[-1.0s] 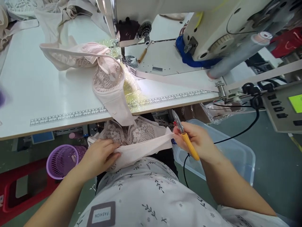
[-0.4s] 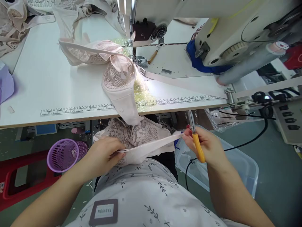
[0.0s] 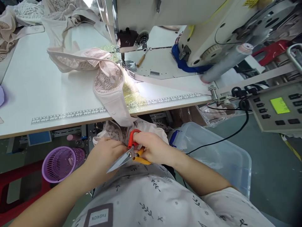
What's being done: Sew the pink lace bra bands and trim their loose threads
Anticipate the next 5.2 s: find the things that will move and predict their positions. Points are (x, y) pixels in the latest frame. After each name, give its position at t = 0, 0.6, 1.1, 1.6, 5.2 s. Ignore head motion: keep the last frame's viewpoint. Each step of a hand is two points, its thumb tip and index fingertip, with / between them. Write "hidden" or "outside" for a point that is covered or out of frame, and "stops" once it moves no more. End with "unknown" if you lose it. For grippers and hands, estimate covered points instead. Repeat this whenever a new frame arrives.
scissors with orange and red handles: (132, 154) (145, 155) (158, 129) (156, 133) (138, 122)
pink lace bra: (124, 136) (122, 144) (130, 151) (130, 149) hidden
pink lace bra: (105, 74) (105, 74) (105, 74) (105, 74) (105, 140)
left hand: (124, 155)/(127, 156) (96, 148)/(102, 139) (135, 137)/(139, 116) (142, 136)/(134, 145) (77, 140)/(92, 129)
right hand: (139, 151)/(135, 151) (149, 156)/(147, 156) (140, 139)/(148, 132) (155, 150)/(154, 139) (137, 129)/(140, 126)

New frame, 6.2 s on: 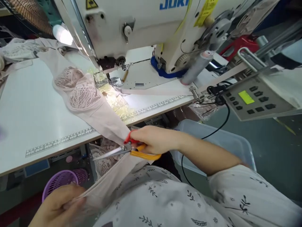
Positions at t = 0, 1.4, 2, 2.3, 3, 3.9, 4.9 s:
scissors with orange and red handles: (129, 149) (95, 140) (112, 130) (133, 159) (125, 160) (124, 153) (134, 160)
pink lace bra: (113, 177) (125, 155) (123, 158) (119, 154) (114, 161) (120, 169) (122, 165)
left hand: (84, 198)/(85, 198) (107, 150)/(103, 152) (107, 148)/(106, 153) (103, 151)/(102, 157) (104, 152)/(102, 162) (116, 162)/(116, 161) (110, 158)/(112, 163)
right hand: (141, 149)/(138, 150) (112, 144)/(112, 140) (115, 142)/(119, 134) (131, 175)/(141, 163) (122, 171)/(133, 165) (121, 167)/(128, 155) (137, 169)/(141, 161)

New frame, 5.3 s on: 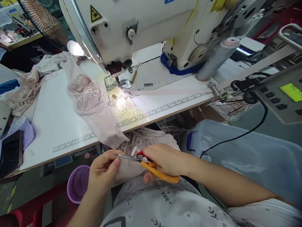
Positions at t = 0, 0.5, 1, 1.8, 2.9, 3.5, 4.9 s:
scissors with orange and red handles: (144, 162) (148, 152) (135, 151) (155, 158) (158, 147) (153, 138) (164, 154)
pink lace bra: (130, 166) (131, 165) (137, 166) (139, 154) (141, 168) (144, 167) (142, 169)
left hand: (118, 158)/(119, 162) (120, 157)/(124, 162) (129, 160)/(134, 158) (138, 161)/(139, 167) (136, 157)/(136, 140) (143, 151)/(147, 154) (144, 152)/(139, 157)
right hand: (146, 172)/(151, 165) (141, 164)/(153, 154) (142, 158)/(139, 153) (158, 163)/(158, 161) (142, 157)/(150, 149) (138, 148)/(145, 141) (156, 164)/(173, 159)

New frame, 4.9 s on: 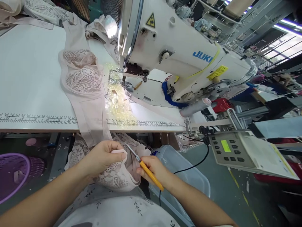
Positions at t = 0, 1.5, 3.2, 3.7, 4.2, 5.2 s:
scissors with orange and red handles: (142, 163) (157, 137) hidden hidden (130, 160) (122, 150)
pink lace bra: (118, 173) (110, 164) hidden hidden hidden hidden
pink lace bra: (83, 74) (83, 74) (122, 153) (111, 157) (96, 163) (105, 169)
left hand: (129, 156)/(120, 160) (11, 144)/(23, 141) (102, 176)/(113, 165) unknown
right hand: (133, 171)/(147, 170) (153, 140)/(159, 143) unknown

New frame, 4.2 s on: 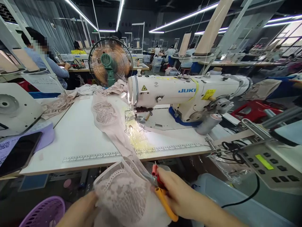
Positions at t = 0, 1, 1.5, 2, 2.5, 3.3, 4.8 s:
scissors with orange and red handles: (157, 187) (147, 176) (148, 168) (145, 167) (144, 170) (165, 205) (185, 177)
pink lace bra: (127, 195) (148, 198) (160, 199) (157, 198) (157, 200) (151, 197) (151, 188)
left hand: (103, 195)/(107, 184) (127, 196)/(131, 187) (146, 188)/(141, 194) (146, 183)/(140, 185) (147, 184)/(146, 181) (147, 182)/(144, 187) (129, 191)/(127, 194)
right hand: (160, 191)/(159, 190) (155, 183)/(162, 178) (157, 186)/(160, 175) (155, 180)/(158, 175) (154, 180)/(159, 174) outside/(175, 217) (183, 180)/(194, 186)

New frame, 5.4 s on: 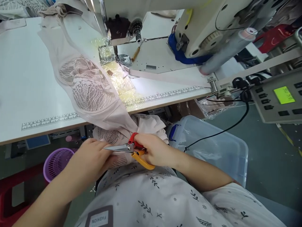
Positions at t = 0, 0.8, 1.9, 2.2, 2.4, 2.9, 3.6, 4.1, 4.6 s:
scissors with orange and red handles: (132, 149) (150, 142) (150, 133) (153, 141) (151, 141) (151, 143) (152, 144) (154, 137) (135, 164)
pink lace bra: (120, 156) (126, 154) (129, 154) (128, 153) (126, 155) (124, 155) (126, 156) (125, 152) (118, 154)
left hand: (116, 155)/(112, 159) (114, 144)/(119, 121) (135, 139)/(127, 147) (134, 137)/(128, 145) (135, 139)/(132, 145) (133, 137)/(132, 147) (134, 138)/(133, 145) (128, 137)/(125, 147) (114, 140)/(118, 143)
right hand: (136, 154)/(143, 150) (146, 146)/(152, 144) (162, 161)/(146, 139) (161, 164)/(160, 145) (157, 164)/(158, 145) (156, 164)/(158, 147) (148, 156)/(158, 148) (146, 148)/(158, 142) (145, 158)/(141, 160)

